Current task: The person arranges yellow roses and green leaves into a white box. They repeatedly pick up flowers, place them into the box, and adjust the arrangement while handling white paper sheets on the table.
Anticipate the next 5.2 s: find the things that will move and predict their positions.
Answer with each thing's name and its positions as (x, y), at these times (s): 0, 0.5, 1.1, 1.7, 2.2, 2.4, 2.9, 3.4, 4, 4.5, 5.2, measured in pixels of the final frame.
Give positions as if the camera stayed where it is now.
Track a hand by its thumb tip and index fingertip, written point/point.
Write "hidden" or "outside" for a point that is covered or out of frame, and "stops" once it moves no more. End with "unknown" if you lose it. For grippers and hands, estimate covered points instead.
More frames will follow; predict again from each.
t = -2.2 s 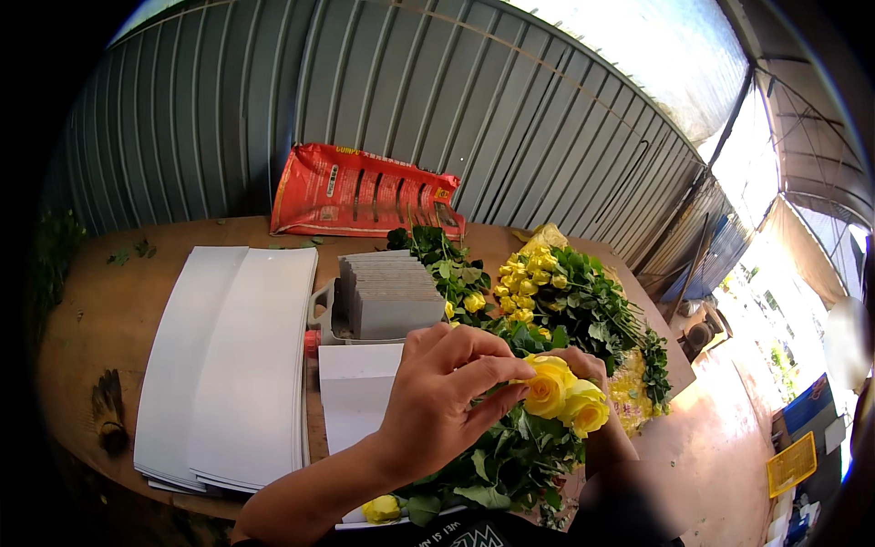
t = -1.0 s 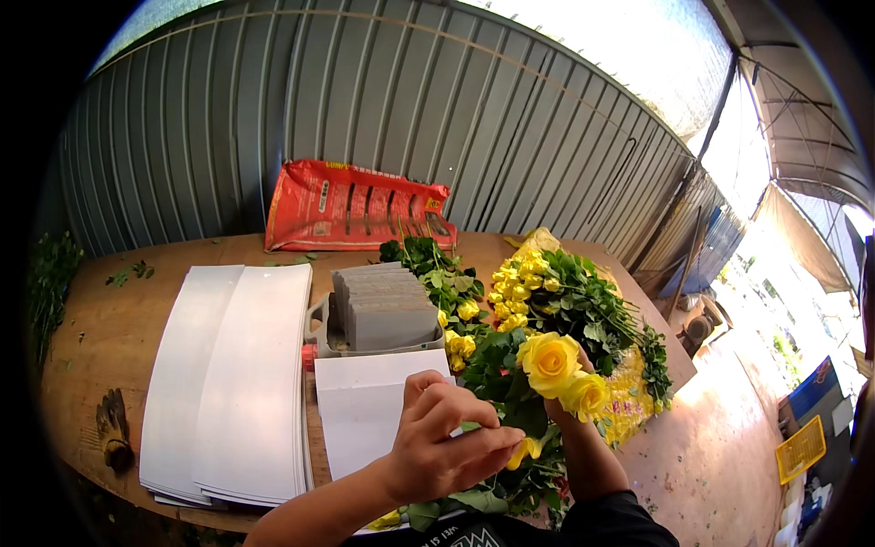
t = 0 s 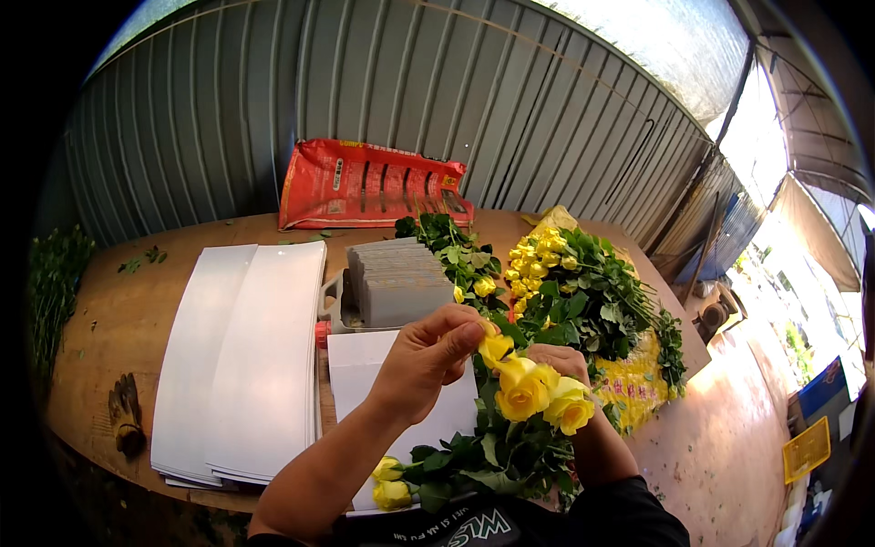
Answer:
bunch of yellow roses: (540, 392) (543, 364) (556, 369) (544, 386) (543, 382) (544, 379) (427, 430) (415, 439) (605, 260) (550, 325) hidden
left hand: (469, 324)/(478, 329) (510, 397)/(518, 376) (261, 501)/(295, 536) (490, 411)/(496, 402) (237, 496)/(329, 537) (422, 477)/(421, 461) (429, 498)/(417, 487) (422, 499)/(414, 488) (399, 501)/(399, 489) (392, 498)/(398, 482) (396, 498)/(396, 492)
right hand: (509, 389)/(507, 365) (523, 364)/(524, 345) (536, 362)/(534, 342) (523, 367)/(517, 350) (534, 358)/(521, 347) (533, 359)/(524, 345) (441, 430)/(423, 418) (425, 443)/(415, 432) (574, 262)/(586, 248) (553, 310)/(551, 309) (580, 309)/(586, 293)

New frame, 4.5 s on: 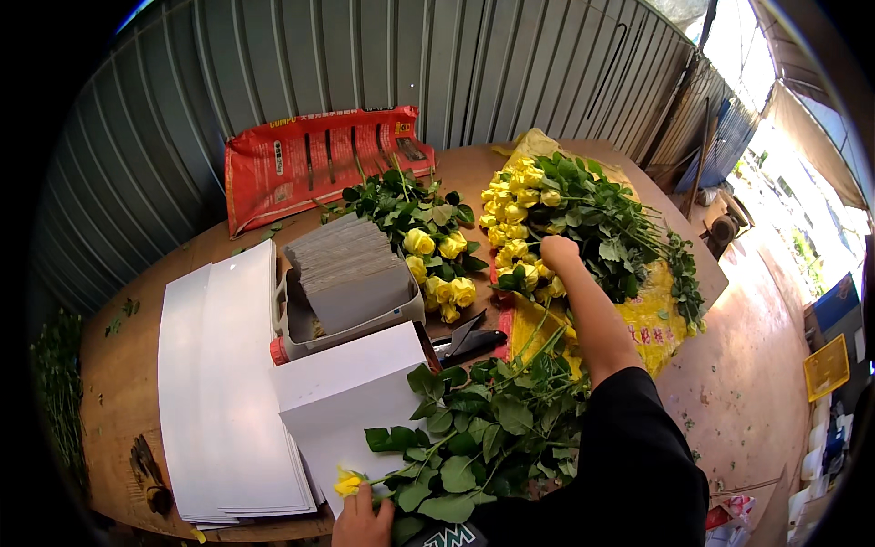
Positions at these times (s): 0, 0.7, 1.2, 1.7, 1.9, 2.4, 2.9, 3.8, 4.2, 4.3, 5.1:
bunch of yellow roses: hidden (578, 242) (608, 238) (676, 297) (648, 317) (498, 438) (440, 457) (428, 501) (425, 501) (422, 500) (408, 522)
left hand: (380, 522)/(384, 504) (383, 522)/(384, 513) (381, 518)/(382, 509) (385, 514)/(387, 505) (389, 514)/(391, 503) (407, 510)/(400, 499) (370, 511)/(341, 477) (386, 524)/(373, 519) (368, 511)/(357, 501) (365, 509)/(352, 497) (347, 535)/(338, 516)
right hand: (546, 256)/(543, 255) (577, 252)/(581, 232) (606, 243)/(609, 222) (660, 295)/(668, 262) (634, 320)/(641, 281) (478, 433)/(460, 396) (433, 452)/(415, 420) (431, 484)/(411, 461) (427, 483)/(410, 458) (423, 481)/(404, 457) (419, 486)/(388, 474)

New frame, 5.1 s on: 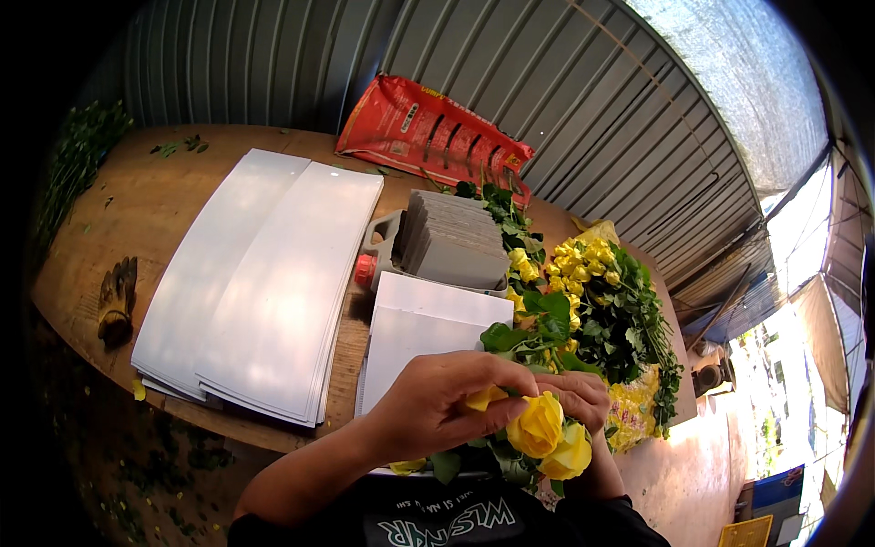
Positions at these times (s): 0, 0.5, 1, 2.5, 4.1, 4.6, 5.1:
bunch of yellow roses: (550, 417) (543, 427) (561, 416) (469, 370) (444, 373) stops
square white cardboard sheet: hidden hidden hidden hidden (470, 264) (469, 260) (504, 343)
left hand: (519, 409)/(527, 387) (508, 421)/(532, 400) (522, 397)/(536, 387) (437, 454)/(430, 437) (402, 411)/(412, 383) (402, 405)/(412, 384) (404, 388)/(408, 380)
right hand: (525, 409)/(529, 383) (524, 417)/(522, 394) (527, 400)/(539, 374) (482, 373)/(471, 348) (434, 398)/(430, 368) (508, 252)/(511, 245) (557, 381)/(570, 335)

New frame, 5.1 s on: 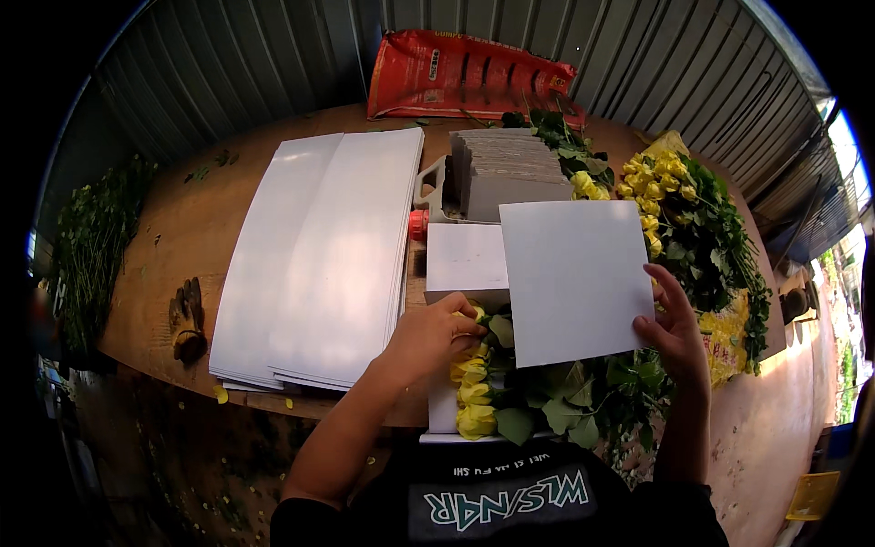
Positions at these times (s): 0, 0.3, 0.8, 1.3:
square white cardboard sheet: (576, 282) (523, 365) (494, 365) (491, 370)
left hand: (474, 344)/(478, 334) (471, 329)/(468, 285) (450, 325)/(458, 277) (511, 422)/(528, 343)
right hand: (638, 322)/(648, 266) (577, 406)/(572, 356) (547, 412)/(542, 362) (538, 416)/(534, 368)

